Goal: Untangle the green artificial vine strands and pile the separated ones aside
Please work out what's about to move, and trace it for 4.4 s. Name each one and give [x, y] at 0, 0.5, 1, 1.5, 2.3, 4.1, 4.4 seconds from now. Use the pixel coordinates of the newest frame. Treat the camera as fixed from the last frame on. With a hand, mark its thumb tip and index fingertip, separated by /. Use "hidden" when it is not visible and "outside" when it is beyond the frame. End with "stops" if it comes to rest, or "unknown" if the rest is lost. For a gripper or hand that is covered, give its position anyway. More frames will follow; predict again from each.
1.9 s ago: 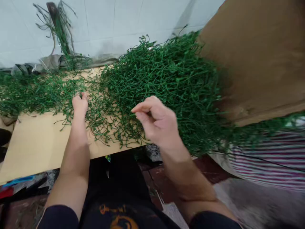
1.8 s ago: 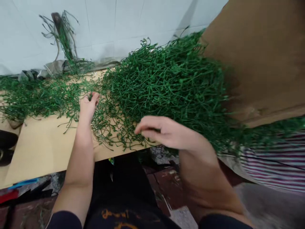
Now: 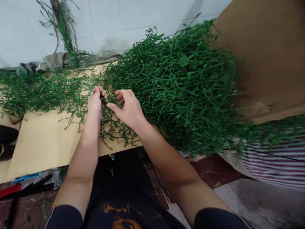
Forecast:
small bunch of green vine strands: [102, 100] [102, 102] [99, 98] [105, 96] [103, 97] [101, 91] hidden
left hand: [94, 80]/[99, 91] [85, 81]/[93, 93] [87, 78]/[96, 92] [100, 82]/[106, 87] [96, 88]/[97, 92] [101, 89]/[102, 89] unknown
right hand: [108, 105]/[114, 98] [111, 113]/[112, 121] [113, 112]/[117, 108] [109, 98]/[110, 109] [114, 116]/[122, 127] [114, 111]/[124, 120] [126, 115]/[139, 126]

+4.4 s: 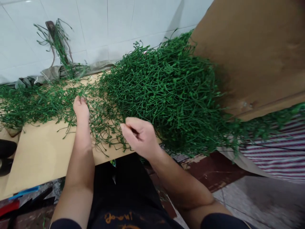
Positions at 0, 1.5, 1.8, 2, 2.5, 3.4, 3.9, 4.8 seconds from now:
green artificial vine strand: hidden [109, 114] [106, 116] [106, 117] [107, 120] [128, 104] [126, 88] [121, 103]
right hand: [121, 123]/[134, 132] [115, 121]/[125, 128] [112, 125]/[123, 131] [115, 127]/[124, 131] [118, 129]/[122, 136] [154, 90]/[154, 111] [168, 77]/[142, 97] [112, 116]/[121, 124]

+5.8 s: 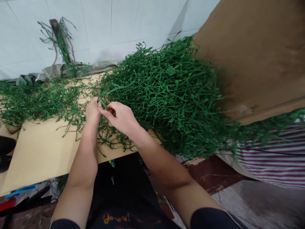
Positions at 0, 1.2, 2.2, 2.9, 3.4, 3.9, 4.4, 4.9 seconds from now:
small bunch of green vine strands: [100, 102] hidden [100, 105] [107, 106] [101, 108] [100, 115] [100, 109] [76, 102]
green artificial vine strand: hidden hidden [114, 102] [130, 116] [118, 98] hidden hidden hidden
right hand: [103, 111]/[107, 112] [130, 118]/[130, 126] [117, 107]/[118, 106] [121, 100]/[124, 111] [129, 74]/[127, 85] [121, 87]/[125, 82] [107, 106]/[113, 115] [126, 109]/[133, 122]

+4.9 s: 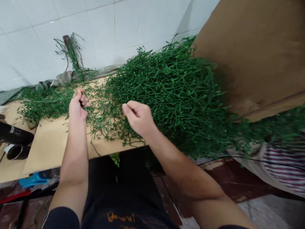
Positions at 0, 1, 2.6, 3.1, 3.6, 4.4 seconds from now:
small bunch of green vine strands: [81, 101] [97, 103] hidden hidden hidden hidden
left hand: [83, 87]/[84, 92] [95, 89]/[94, 97] unknown
right hand: [122, 105]/[129, 116] [101, 108]/[106, 115] [98, 140]/[95, 133] [106, 127]/[106, 122] [79, 115]/[86, 111] [100, 94]/[101, 98]

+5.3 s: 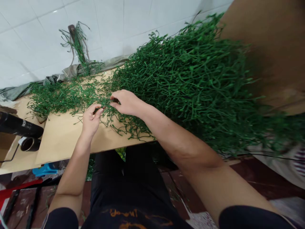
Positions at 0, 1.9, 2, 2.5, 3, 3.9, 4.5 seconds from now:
tangled clump of green vine strands: [104, 105] [110, 114] [112, 116] [114, 112] [123, 99] [115, 98] [118, 90]
left hand: [102, 109]/[102, 108] [110, 113]/[107, 124] [111, 113]/[108, 124] [111, 110]/[111, 118] [120, 117]/[119, 130] [117, 94]/[117, 108] [113, 106]/[114, 110]
right hand: [112, 104]/[111, 102] [113, 106]/[112, 106] [120, 112]/[112, 112] [111, 102]/[118, 109] [133, 64]/[133, 70] [112, 85]/[115, 89] [126, 60]/[129, 66]

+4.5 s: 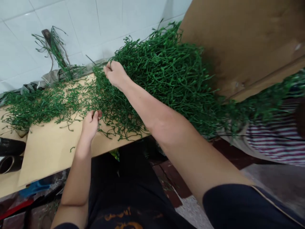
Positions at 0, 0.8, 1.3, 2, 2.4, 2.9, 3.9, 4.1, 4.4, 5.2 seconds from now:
tangled clump of green vine strands: [102, 95] [103, 96] [123, 118] [96, 109] [96, 106] [86, 110] [97, 107] [96, 104] [97, 102] [103, 100]
left hand: [99, 111]/[100, 115] [112, 100]/[111, 105] [121, 118]/[119, 130] [98, 107]/[105, 115] [92, 103]/[97, 113] [86, 107]/[92, 116] [101, 106]/[102, 116] [102, 107]/[102, 118] [100, 107]/[98, 119] [110, 125]/[108, 129]
right hand: [106, 66]/[109, 71] [95, 73]/[98, 79] [109, 66]/[110, 70] [90, 98]/[98, 102] [99, 98]/[102, 100] [117, 79]/[115, 83] [96, 105]/[102, 106] [99, 91]/[103, 96] [98, 85]/[102, 89] [98, 71]/[105, 80]

